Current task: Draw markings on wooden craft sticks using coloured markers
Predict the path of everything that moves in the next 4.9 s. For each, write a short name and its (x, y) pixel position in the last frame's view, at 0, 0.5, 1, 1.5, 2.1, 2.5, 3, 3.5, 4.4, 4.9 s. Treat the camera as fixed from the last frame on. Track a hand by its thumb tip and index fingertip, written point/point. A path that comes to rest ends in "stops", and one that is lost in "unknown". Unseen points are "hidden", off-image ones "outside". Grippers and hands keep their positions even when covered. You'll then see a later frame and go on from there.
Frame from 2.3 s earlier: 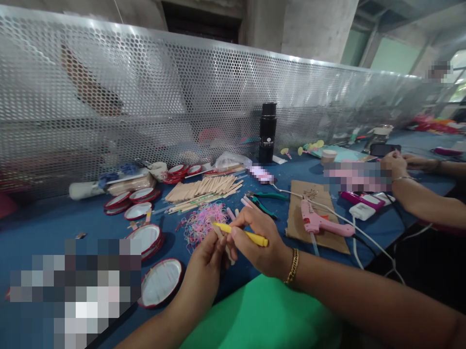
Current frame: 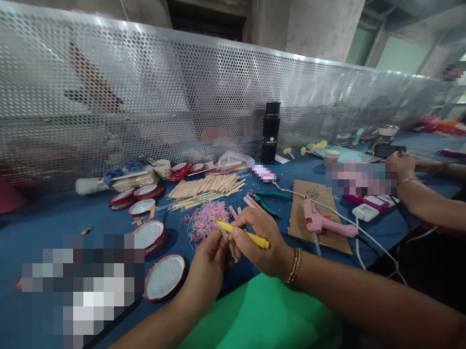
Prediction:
yellow marker: (244, 234) (245, 232) (246, 231) (245, 232) (245, 231) (246, 231) (249, 225) (243, 232) stops

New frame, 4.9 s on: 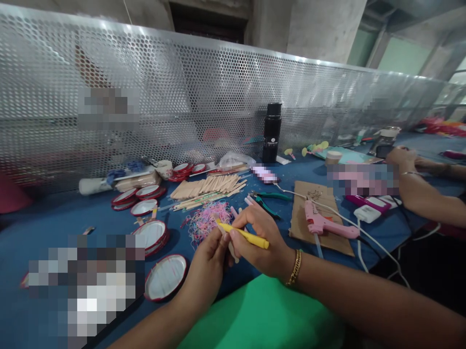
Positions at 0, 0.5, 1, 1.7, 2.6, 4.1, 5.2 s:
yellow marker: (243, 235) (243, 234) (243, 233) (249, 229) (249, 228) (247, 232) (248, 222)
right hand: (234, 233)/(236, 237) (235, 232)/(237, 236) (235, 232)/(238, 235) (240, 226)/(242, 231) (240, 226)/(242, 231) (238, 229)/(241, 233) (238, 220)/(231, 218)

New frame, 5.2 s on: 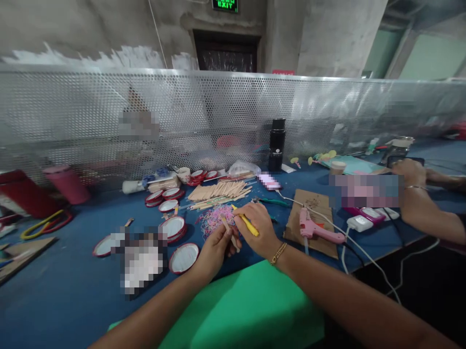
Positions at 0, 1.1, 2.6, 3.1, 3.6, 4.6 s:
right hand: (238, 219)/(233, 218) (239, 225)/(237, 224) (239, 225)/(241, 229) stops

